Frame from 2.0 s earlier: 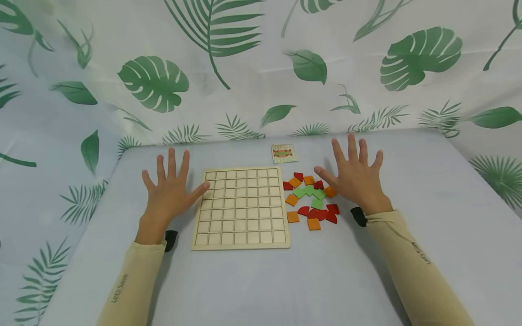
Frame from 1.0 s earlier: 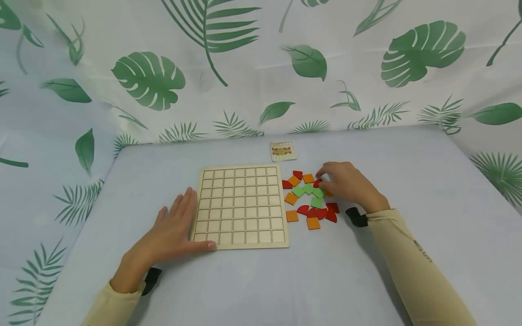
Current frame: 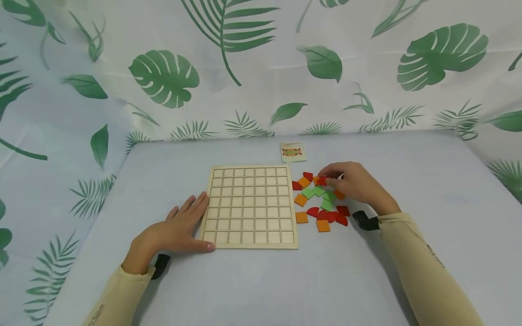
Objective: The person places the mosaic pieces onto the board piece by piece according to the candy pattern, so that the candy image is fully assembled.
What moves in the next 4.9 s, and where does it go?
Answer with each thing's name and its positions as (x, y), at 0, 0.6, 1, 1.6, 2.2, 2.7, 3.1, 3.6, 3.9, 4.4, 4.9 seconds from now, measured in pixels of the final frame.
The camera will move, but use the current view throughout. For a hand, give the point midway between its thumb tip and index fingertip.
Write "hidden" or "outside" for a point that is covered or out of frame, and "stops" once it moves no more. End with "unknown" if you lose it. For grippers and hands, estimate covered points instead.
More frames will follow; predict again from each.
red quarter-circle tile: (321, 181) (298, 173) (273, 172) (236, 180) (216, 186) (214, 190) stops
right hand: (330, 179) (309, 175) (285, 173) (248, 180) (229, 187) (229, 190) (230, 190) (229, 189) (233, 189) (263, 177) (304, 167)

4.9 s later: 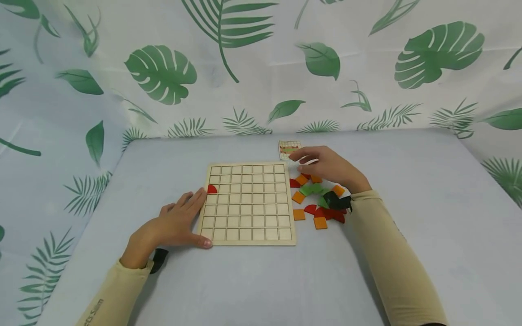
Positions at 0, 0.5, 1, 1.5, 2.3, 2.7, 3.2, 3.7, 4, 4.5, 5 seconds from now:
orange square tile: (302, 179) (302, 179) (303, 180) (298, 176) (263, 180) (244, 188) (217, 190) (210, 196) stops
right hand: (302, 164) (309, 177) (311, 179) (306, 173) (273, 179) (254, 186) (230, 187) (223, 193) (224, 194) (224, 194) (229, 193)

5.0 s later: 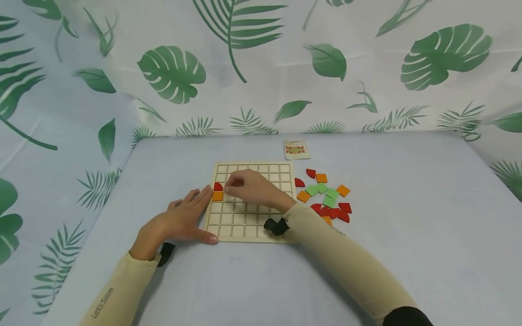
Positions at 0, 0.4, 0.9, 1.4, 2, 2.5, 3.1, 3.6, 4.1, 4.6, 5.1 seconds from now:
red quarter-circle tile: (311, 173) (311, 173) (311, 173) (311, 174) (307, 170) (288, 164) (231, 196) (216, 205) stops
right hand: (235, 191) (262, 177) (304, 157) (322, 173) (318, 173) (298, 165) (244, 193) (233, 204) stops

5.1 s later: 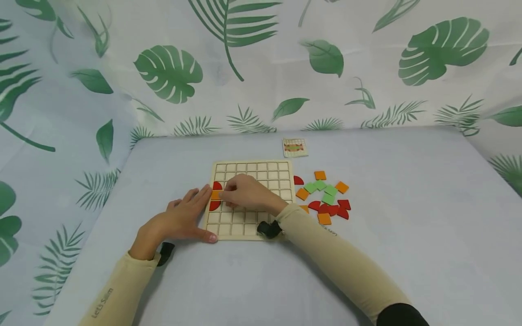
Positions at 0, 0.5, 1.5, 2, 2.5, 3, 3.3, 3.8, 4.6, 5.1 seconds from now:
red quarter-circle tile: (299, 180) (299, 180) (297, 180) (296, 179) (285, 173) (269, 180) (254, 180) (231, 180) (228, 185) (229, 185)
right hand: (232, 200) (249, 212) (304, 177) (305, 180) (293, 173) (279, 179) (265, 179) (241, 179) (239, 182) (251, 186)

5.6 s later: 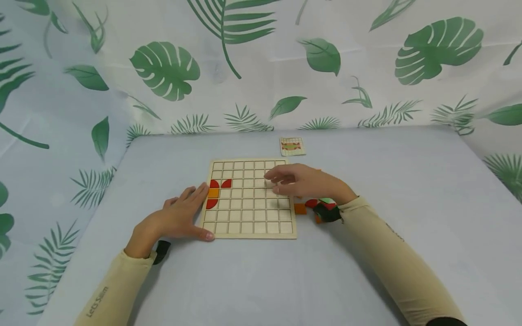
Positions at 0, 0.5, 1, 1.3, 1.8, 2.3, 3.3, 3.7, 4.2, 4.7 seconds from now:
light green square tile: hidden (308, 187) (307, 185) (308, 184) (299, 180) (276, 186) (231, 187) (224, 192) stops
right hand: (278, 184) (313, 177) (315, 187) (316, 186) (307, 178) (286, 186) (244, 185) (235, 189) (236, 189) (241, 194)

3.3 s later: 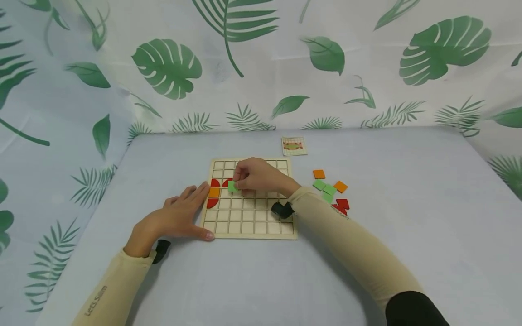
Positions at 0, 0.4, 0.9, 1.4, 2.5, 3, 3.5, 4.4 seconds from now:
right hand: (245, 185) (236, 189) (237, 188) (242, 194) (303, 177) (315, 177) (319, 194) (322, 202)

